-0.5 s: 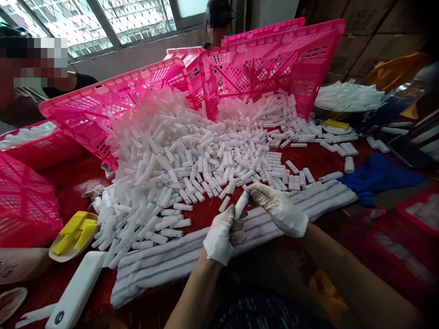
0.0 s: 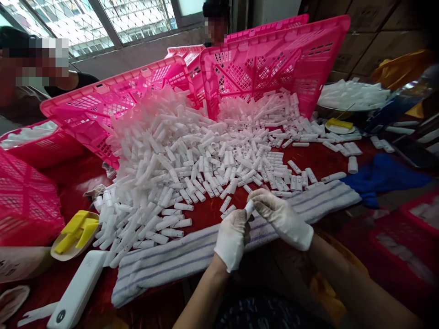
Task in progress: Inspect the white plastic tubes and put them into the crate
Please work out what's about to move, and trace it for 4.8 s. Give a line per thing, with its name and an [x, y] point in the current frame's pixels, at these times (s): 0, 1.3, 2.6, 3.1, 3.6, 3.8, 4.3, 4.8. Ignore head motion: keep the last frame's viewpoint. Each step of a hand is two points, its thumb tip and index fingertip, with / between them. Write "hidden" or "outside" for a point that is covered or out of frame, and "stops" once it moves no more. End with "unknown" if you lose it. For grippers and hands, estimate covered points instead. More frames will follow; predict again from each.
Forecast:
white plastic tube: hidden [239, 199] [247, 210] [249, 209] [262, 217] [259, 214] [260, 215] [304, 246]
right hand: [253, 203]/[250, 206] [248, 180]/[258, 176] [256, 197]/[257, 196] [255, 198]/[252, 199] [269, 203]/[267, 204] [265, 202]/[265, 202] [262, 212]/[261, 206] [293, 213]/[299, 216]

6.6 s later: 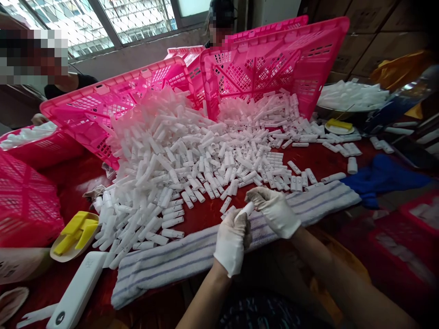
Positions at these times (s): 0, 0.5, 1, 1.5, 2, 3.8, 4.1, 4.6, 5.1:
white plastic tube: [244, 212] [245, 209] [297, 226] hidden hidden hidden hidden hidden hidden
white plastic tube: hidden hidden hidden [201, 195] [198, 206] hidden hidden hidden hidden
white plastic tube: hidden hidden hidden hidden hidden [206, 224] [215, 209] [226, 213] [240, 218]
left hand: [243, 209]/[245, 215] [244, 213]/[238, 207] [206, 206]/[207, 198] [205, 205]/[205, 201] [201, 203]/[199, 204] [206, 226]/[205, 217] [219, 208]/[218, 203] unknown
right hand: [250, 190]/[249, 197] [252, 197]/[254, 199] [289, 215]/[296, 217] unknown

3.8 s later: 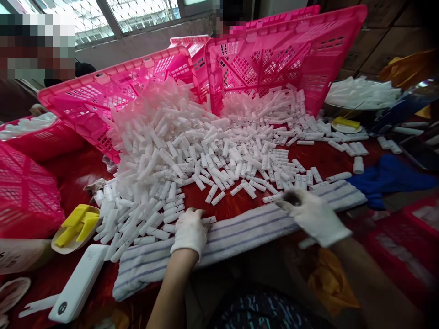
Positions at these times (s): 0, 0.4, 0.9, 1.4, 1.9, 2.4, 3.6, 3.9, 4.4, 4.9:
white plastic tube: [207, 220] [217, 206] [229, 210] [243, 215] [249, 211] [249, 218] hidden hidden hidden hidden
white plastic tube: hidden hidden hidden hidden hidden hidden [205, 195] [239, 201] [247, 203] [251, 212]
left hand: [207, 222]/[207, 214] [221, 204]/[220, 200] unknown

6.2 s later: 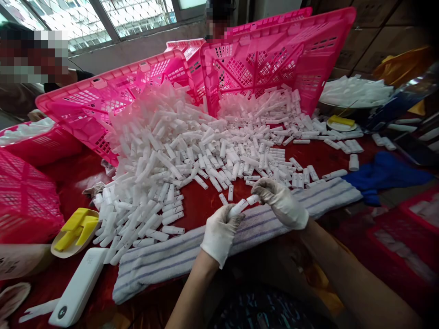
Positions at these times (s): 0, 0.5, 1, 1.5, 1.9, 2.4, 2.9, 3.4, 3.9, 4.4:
white plastic tube: [237, 209] [247, 207] [245, 208] [249, 209] hidden hidden hidden hidden hidden hidden
white plastic tube: [201, 182] [201, 182] [201, 182] [201, 182] [201, 182] [213, 194] [244, 206] [261, 218] hidden hidden
left hand: [243, 211]/[240, 209] [250, 217]/[247, 213] [248, 216]/[244, 210] [256, 214]/[255, 220] [214, 192]/[220, 183] [215, 195]/[214, 191] [245, 212]/[242, 203] [256, 215]/[262, 215] [216, 197]/[217, 189] [221, 196]/[216, 190]
right hand: [252, 189]/[255, 190] [257, 190]/[249, 189] [253, 196]/[254, 196] [255, 202]/[254, 202] unknown

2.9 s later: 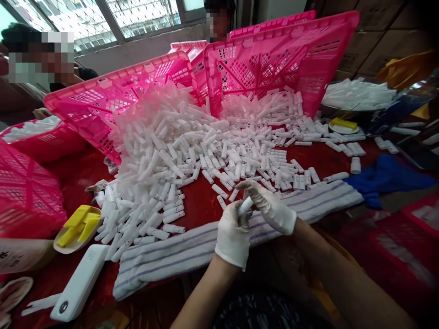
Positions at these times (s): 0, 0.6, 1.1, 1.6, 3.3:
white plastic tube: [245, 206] [261, 217] hidden hidden hidden
white plastic tube: [219, 191] [219, 191] [220, 193] [218, 194] [251, 211]
left hand: [246, 211]/[243, 202] [257, 215]/[262, 215] [216, 196]/[218, 189] [222, 196]/[217, 190] [253, 215]/[252, 217]
right hand: [250, 187]/[243, 192] [272, 206]/[268, 209] unknown

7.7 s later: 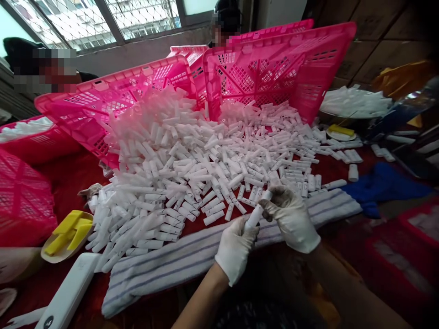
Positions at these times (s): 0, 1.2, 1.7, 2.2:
white plastic tube: [256, 214] [252, 215] [295, 244] hidden
left hand: [256, 224]/[256, 222] [254, 220]/[255, 229] [253, 232]/[250, 223] [218, 214]/[217, 208]
right hand: [261, 198]/[268, 192] [263, 209]/[261, 207] [292, 229]/[295, 231] [250, 198]/[245, 199]

